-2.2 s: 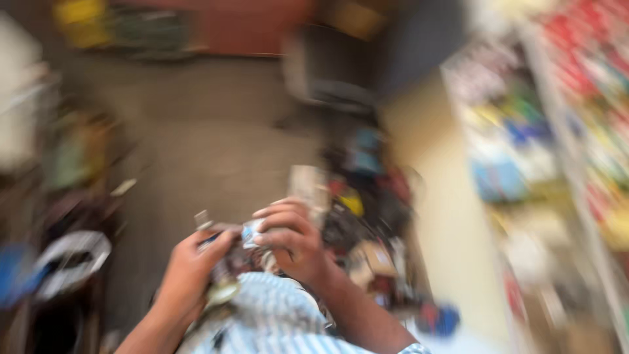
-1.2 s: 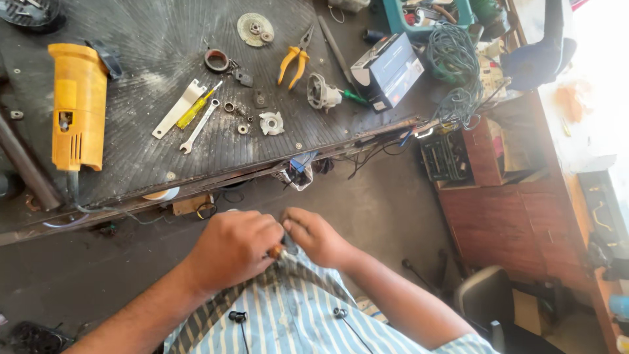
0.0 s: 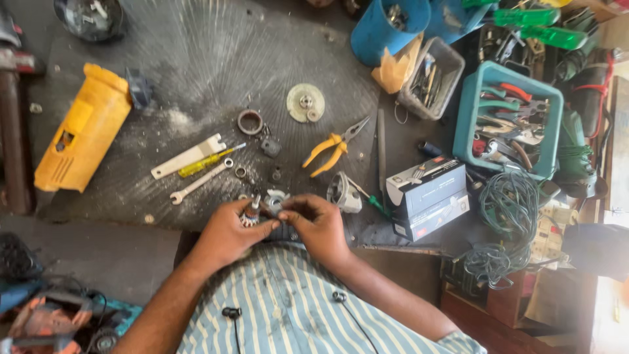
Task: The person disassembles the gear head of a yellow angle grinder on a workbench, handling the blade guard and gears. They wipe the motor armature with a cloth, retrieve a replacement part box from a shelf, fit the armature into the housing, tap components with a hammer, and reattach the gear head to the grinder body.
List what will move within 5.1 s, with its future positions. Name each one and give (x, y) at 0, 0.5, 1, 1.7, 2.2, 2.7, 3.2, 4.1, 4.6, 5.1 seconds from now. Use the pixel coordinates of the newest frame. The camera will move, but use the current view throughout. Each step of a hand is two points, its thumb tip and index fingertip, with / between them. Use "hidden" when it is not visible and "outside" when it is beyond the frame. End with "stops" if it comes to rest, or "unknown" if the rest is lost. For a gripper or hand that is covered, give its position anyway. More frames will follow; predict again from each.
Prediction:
motor armature with pale fan: (251, 214) (225, 215) (251, 217) (232, 232) (242, 250) (288, 239) (278, 209) (256, 178) stops
small blue plastic packet: (276, 210) (291, 188) (300, 178) stops
small worn ball bearing: (243, 199) (243, 199) (243, 199) (243, 199) (243, 199) (243, 199) (231, 195) (231, 217) (236, 216) (184, 236)
small shiny ball bearing: hidden hidden (234, 174) (211, 202) hidden hidden hidden hidden hidden hidden
dark blue cloth: hidden hidden hidden hidden hidden hidden hidden outside outside (152, 260)
left hand: (276, 224)/(273, 216) (239, 196)/(238, 192) (229, 180)/(228, 173) (196, 212)/(203, 197) (222, 218)/(232, 213) (240, 217)/(245, 195) (232, 204)/(229, 187) outside outside (176, 245)/(187, 224)
right hand: (283, 214)/(284, 205) (289, 199)/(296, 170) (263, 240)/(262, 181) (214, 244)/(230, 212) (238, 272)/(256, 226) (268, 242)/(286, 228) (252, 217)/(277, 187) (226, 218)/(230, 212) (235, 219)/(236, 214) (186, 249)/(188, 228)

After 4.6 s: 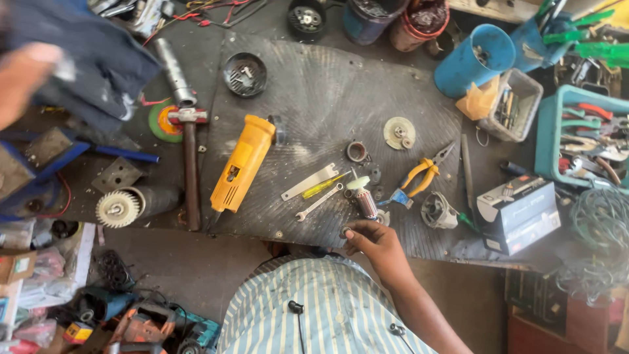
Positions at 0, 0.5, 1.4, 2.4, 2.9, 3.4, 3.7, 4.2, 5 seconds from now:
motor armature with pale fan: (365, 199) (365, 199) (365, 199) (365, 199) (365, 199) (397, 200) (444, 229) (410, 249) (364, 242)
small worn ball bearing: (346, 232) (336, 246) hidden (342, 224) (315, 215) (288, 202) (384, 236) stops
dark blue cloth: (88, 64) (330, 263) (329, 252) hidden hidden hidden hidden hidden hidden
grey metal bearing plate with tabs: (383, 219) (383, 219) (383, 219) (383, 219) (383, 219) (383, 219) (381, 217) (392, 203) (370, 234)
left hand: (89, 56)/(73, 29) (322, 254)/(325, 237) (326, 245)/(330, 243) (243, 179)/(241, 157) (319, 224)/(316, 214) (310, 206)/(306, 198) (373, 234)/(370, 211) (385, 215)/(386, 203) (358, 251)/(379, 240)
right hand: (349, 234)/(346, 230) (344, 256)/(342, 239) (352, 241)/(339, 228) (381, 210)/(331, 206) (345, 212)/(360, 194) (390, 204)/(414, 175) (450, 236)/(466, 205) (398, 262)/(412, 221) (357, 255)/(366, 203)

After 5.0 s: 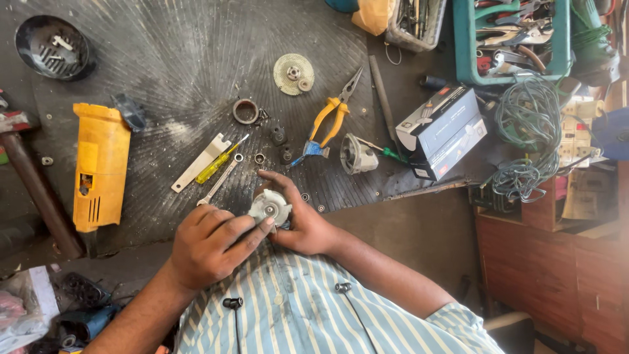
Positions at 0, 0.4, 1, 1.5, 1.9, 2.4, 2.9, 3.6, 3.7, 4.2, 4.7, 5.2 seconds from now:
motor armature with pale fan: (275, 214) (276, 212) (281, 203) (283, 202) (283, 201) (280, 211) (279, 211) (279, 220) (279, 219) (281, 210) (304, 219) (300, 214)
grey metal bearing plate with tabs: (269, 208) (273, 208) (280, 200) (283, 200) (284, 200) (279, 208) (279, 212) (279, 223) (279, 221) (282, 213) (314, 224) (289, 206)
small dark pinion gear: hidden hidden hidden hidden hidden hidden (262, 170) (262, 170) (262, 170) (262, 170) (269, 184) (277, 201)
left hand: (253, 235)/(269, 219) (248, 220)/(253, 212) (272, 207)/(258, 182) (274, 208)/(256, 176) (277, 206)/(256, 172) (268, 207)/(255, 170) (269, 218)/(268, 180) (273, 232)/(268, 197) (274, 229)/(269, 199) (279, 222)/(270, 189) (257, 180)/(263, 164) (277, 210)/(271, 194)
right hand: (268, 233)/(263, 172) (271, 229)/(271, 167) (280, 217)/(274, 168) (277, 212)/(273, 169) (279, 212)/(272, 169) (287, 217)/(273, 172) (289, 218)/(277, 176) (286, 232)/(281, 191) (286, 233)/(284, 193) (290, 238)/(291, 191) (273, 212)/(274, 201) (283, 219)/(291, 211)

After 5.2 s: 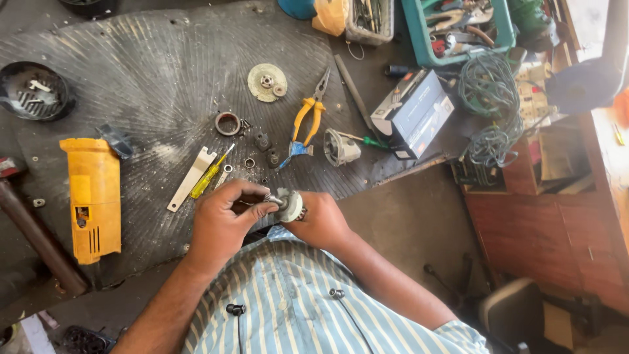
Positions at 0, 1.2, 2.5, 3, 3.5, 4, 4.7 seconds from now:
motor armature with pale fan: (296, 208) (323, 200) (337, 215) (335, 217) (332, 219) (323, 216) (314, 218)
grey metal bearing plate with tabs: (284, 204) (311, 197) (327, 214) (323, 216) (318, 218) (309, 216) (307, 213)
small dark pinion gear: (272, 200) (302, 196) (322, 210) (318, 213) (313, 216) (304, 215) (303, 202)
small steel nut: hidden hidden hidden (284, 220) (306, 215) (299, 214) (301, 197)
left hand: (274, 208)/(265, 194) (265, 189)/(258, 183) (247, 204)/(241, 188) (278, 222)/(280, 217) (306, 224)/(298, 215) (292, 222)/(278, 210) (299, 212)/(293, 209)
right hand: (281, 218)/(287, 209) (316, 212)/(316, 201) (321, 241)/(314, 229) (393, 279)/(378, 263) (318, 237)/(322, 224) (314, 229)/(314, 216) (300, 229)/(305, 220)

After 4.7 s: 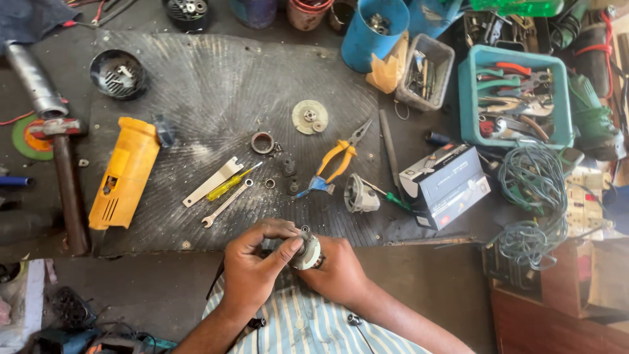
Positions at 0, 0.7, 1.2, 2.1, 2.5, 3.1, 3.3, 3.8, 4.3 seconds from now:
motor armature with pale fan: (312, 256) (299, 232) (275, 224) (255, 231) (279, 223) (317, 236) (309, 228) (313, 229) (321, 231)
grey metal bearing plate with tabs: (306, 248) (292, 224) (261, 213) (241, 223) (264, 212) (296, 215) (290, 215) (296, 217) (302, 217)
silver combination wrench: (228, 203) (228, 203) (229, 204) (207, 215) (237, 202) (264, 211) (263, 208) (269, 213) (277, 211)
small dark pinion gear: (306, 236) (288, 219) (253, 206) (233, 217) (258, 205) (288, 209) (282, 207) (288, 212) (295, 212)
small steel nut: (306, 230) (286, 216) (247, 202) hidden hidden hidden hidden hidden hidden
left hand: (297, 244)/(292, 239) (238, 204)/(230, 197) (236, 218)/(242, 190) (207, 221)/(221, 205) (239, 211)/(249, 195) (272, 221)/(279, 206) (268, 215)/(273, 199) (274, 220)/(278, 205) (280, 221)/(288, 202)
right hand: (294, 262)/(302, 255) (278, 246)/(286, 235) (264, 235)/(281, 215) (246, 241)/(260, 222) (271, 234)/(278, 224) (329, 229)/(300, 237) (310, 234)/(308, 234) (313, 238)/(319, 224) (317, 251)/(318, 231)

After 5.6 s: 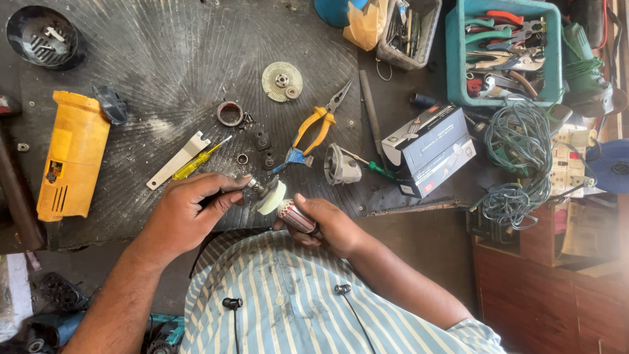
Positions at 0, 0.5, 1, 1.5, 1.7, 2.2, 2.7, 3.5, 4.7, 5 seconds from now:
motor armature with pale fan: (294, 215) (287, 205) (296, 221) (271, 236) (253, 250) (232, 256) (226, 259) (217, 256) (258, 237) (269, 220)
grey metal bearing plate with tabs: (268, 195) (268, 191) (275, 208) (254, 223) (237, 240) (227, 250) (221, 253) (214, 249) (253, 232) (265, 216)
silver combination wrench: (236, 190) (235, 186) (245, 202) (220, 205) (218, 202) (208, 214) (203, 216) (206, 211) (159, 165) (159, 165)
small dark pinion gear: (258, 188) (259, 183) (266, 202) (247, 220) (240, 227) (223, 244) (216, 247) (210, 242) (251, 230) (264, 215)
small steel nut: hidden hidden hidden hidden hidden hidden hidden hidden (250, 229) (263, 214)
left hand: (238, 199)/(246, 182) (242, 194)/(247, 176) (250, 213)/(255, 198) (227, 231)/(232, 216) (221, 253)/(225, 231) (224, 266)/(252, 246) (226, 258)/(237, 260) (223, 249)/(234, 253) (253, 277)/(238, 188) (277, 259)/(237, 153)
right hand: (298, 200)/(280, 222) (291, 204)/(284, 211) (295, 220)/(297, 240) (252, 256)/(261, 241) (237, 269)/(252, 255) (230, 286)/(236, 286) (226, 293)/(232, 290) (215, 294)/(230, 292) (243, 255)/(246, 238) (257, 245)/(256, 223)

